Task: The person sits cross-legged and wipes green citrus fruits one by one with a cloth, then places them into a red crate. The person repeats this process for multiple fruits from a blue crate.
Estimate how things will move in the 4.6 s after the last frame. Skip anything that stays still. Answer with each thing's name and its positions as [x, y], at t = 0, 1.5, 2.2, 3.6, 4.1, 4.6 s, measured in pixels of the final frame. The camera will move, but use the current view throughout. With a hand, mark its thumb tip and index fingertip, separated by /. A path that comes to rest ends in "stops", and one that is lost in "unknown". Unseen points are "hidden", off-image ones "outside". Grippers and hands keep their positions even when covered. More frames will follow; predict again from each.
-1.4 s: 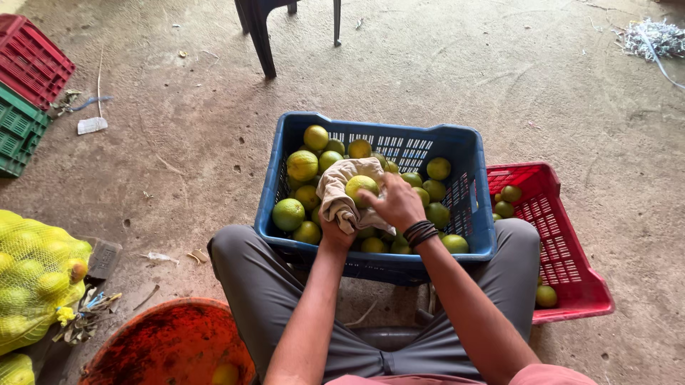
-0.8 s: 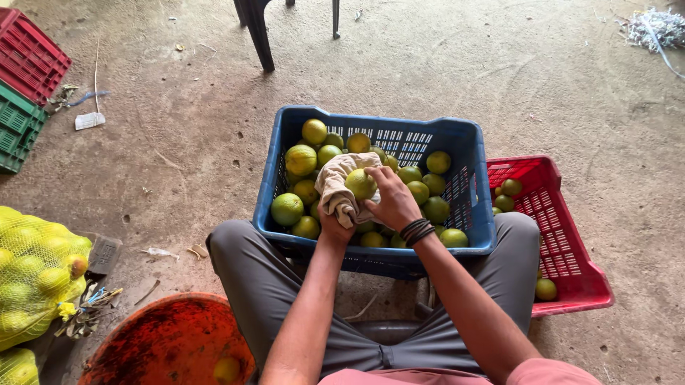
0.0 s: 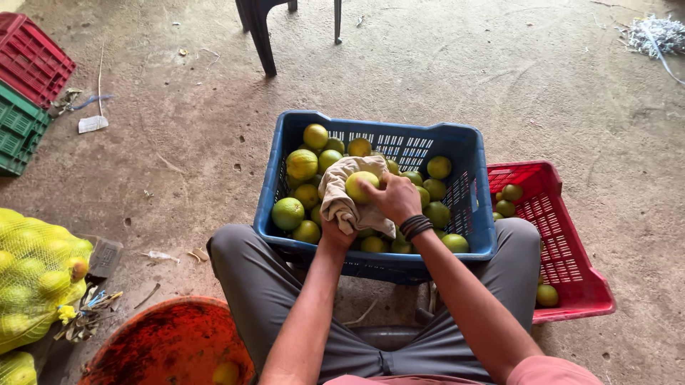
yellow-green citrus fruit: [362, 186] [392, 192] [545, 227] hidden hidden hidden
right hand: [361, 185]/[379, 186] [416, 182]/[385, 192] [581, 212]/[577, 212] [382, 201]/[391, 185] [394, 180]/[391, 161] [361, 206]/[352, 180]

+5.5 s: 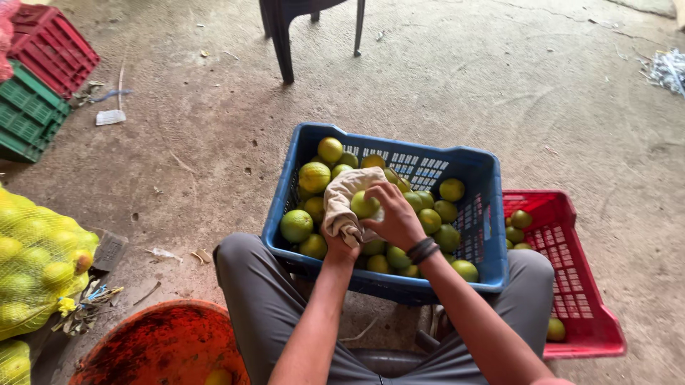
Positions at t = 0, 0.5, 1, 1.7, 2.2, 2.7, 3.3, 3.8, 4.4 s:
green citrus fruit: [365, 204] [357, 210] [366, 208] [369, 213] [369, 212] [367, 213] [373, 216] stops
left hand: [332, 199]/[348, 193] [334, 196]/[347, 193] [338, 198]/[353, 189] [362, 210]/[360, 195] [349, 200]/[359, 190] [344, 200]/[359, 188] [351, 206]/[359, 197] [368, 225]/[363, 213] [342, 203]/[356, 201]
right hand: [360, 221]/[368, 193] [361, 223]/[359, 195] [368, 223]/[367, 192] [364, 223]/[371, 197] [373, 219]/[378, 194] [372, 231]/[367, 194] [377, 236]/[363, 210] [371, 235]/[364, 203] [382, 230]/[362, 220]

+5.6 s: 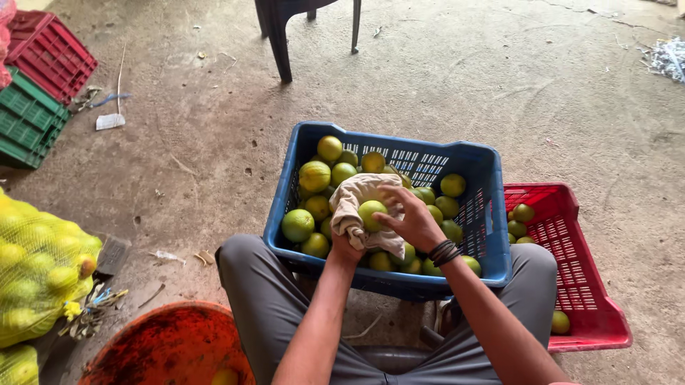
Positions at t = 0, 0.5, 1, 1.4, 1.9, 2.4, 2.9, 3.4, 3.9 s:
beige cloth: [353, 210] [354, 208] [356, 208] [360, 202] [372, 210] [373, 209] [363, 206] stops
green citrus fruit: [372, 215] [373, 215] [374, 215] [373, 230] [422, 205] [576, 214] [536, 232] stops
yellow-green citrus fruit: [433, 214] [433, 214] [433, 214] [433, 214] [433, 214] [433, 214] [433, 214] [427, 208] [422, 203]
left hand: [345, 202]/[359, 198] [345, 195]/[352, 202] [365, 210]/[363, 203] [351, 199]/[359, 195] [354, 202]/[362, 198] [352, 206]/[359, 200] [346, 204]/[353, 197] stops
right hand: [370, 220]/[373, 192] [383, 210]/[382, 195] [380, 211]/[381, 194] [374, 246]/[361, 223] [413, 221]/[424, 189] [579, 202]/[595, 209] [489, 185]/[486, 179] [410, 226]/[423, 203] [423, 192]/[416, 194]

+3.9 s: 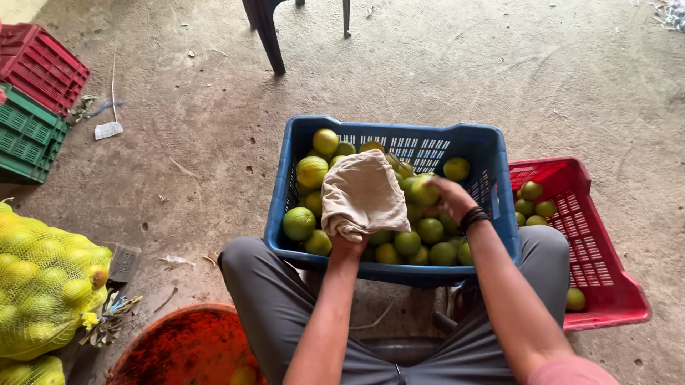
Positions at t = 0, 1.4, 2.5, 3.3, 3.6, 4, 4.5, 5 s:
beige cloth: [363, 196] [344, 193] [348, 191] stops
yellow-green citrus fruit: [425, 190] [364, 205] [365, 198] [367, 196] [366, 189] [367, 192] stops
left hand: [347, 196]/[353, 187] [343, 197]/[345, 185] [347, 198]/[350, 183] [336, 189]/[347, 178] [332, 190]/[344, 187] [331, 192]/[340, 185] [331, 192]/[344, 184] [335, 191]/[340, 193]
right hand: [426, 177]/[420, 179] [374, 226]/[355, 197] [373, 193]/[384, 204] [372, 212]/[365, 185] [368, 185]/[382, 180] [365, 204]/[371, 176] [370, 213]/[367, 187] [372, 215]/[364, 188]

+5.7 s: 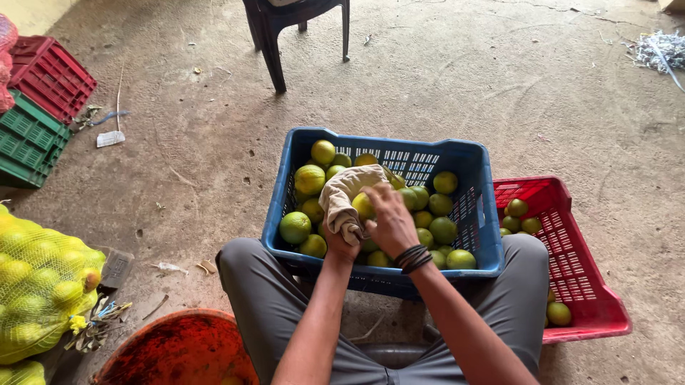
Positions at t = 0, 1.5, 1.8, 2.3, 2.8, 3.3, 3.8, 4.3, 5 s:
yellow-green citrus fruit: [364, 204] [368, 208] [368, 209] [372, 210] [373, 226] [367, 210] [363, 215] [371, 197] [412, 226]
left hand: [329, 202]/[344, 198] [339, 196]/[352, 191] [337, 199]/[347, 191] [342, 197]/[354, 195] [347, 200]/[349, 186] [339, 197]/[348, 186] [331, 201]/[344, 186] [343, 196]/[351, 188] [329, 203]/[321, 213]
right hand: [366, 224]/[366, 193] [367, 206]/[383, 207] [368, 229]/[372, 198] [383, 193]/[390, 213] [371, 244]/[364, 210] [366, 226]/[370, 182] [373, 224]/[376, 200] [372, 214]/[374, 182] [403, 244]/[401, 210]

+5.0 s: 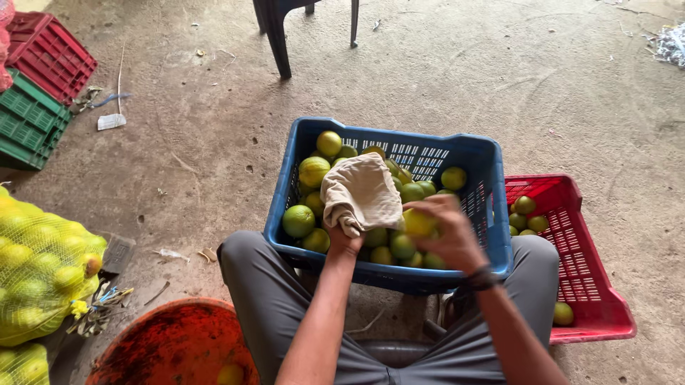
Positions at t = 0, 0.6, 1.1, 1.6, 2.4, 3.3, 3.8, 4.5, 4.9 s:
beige cloth: [360, 195] [359, 195] [360, 194] [364, 195] [346, 192] [354, 198] stops
yellow-green citrus fruit: [418, 222] [570, 241] hidden hidden hidden hidden hidden hidden hidden
green citrus fruit: [412, 192] [412, 192] [412, 192] [422, 196] [366, 198] [372, 199] [376, 203] [376, 193] [377, 199]
left hand: [333, 196]/[324, 206] [329, 193]/[335, 185] [331, 195]/[342, 183] [338, 198]/[344, 191] [348, 202]/[350, 197] [340, 193]/[352, 192] [347, 199]/[357, 193] [360, 209]/[362, 204] [345, 195]/[347, 201]
right hand: [408, 240]/[407, 206] [586, 222]/[590, 219] [420, 189]/[424, 170] [411, 205]/[430, 181] [366, 218]/[371, 184] [375, 200]/[384, 212] [373, 205]/[387, 194] [374, 211]/[382, 182] [383, 192]/[397, 177]

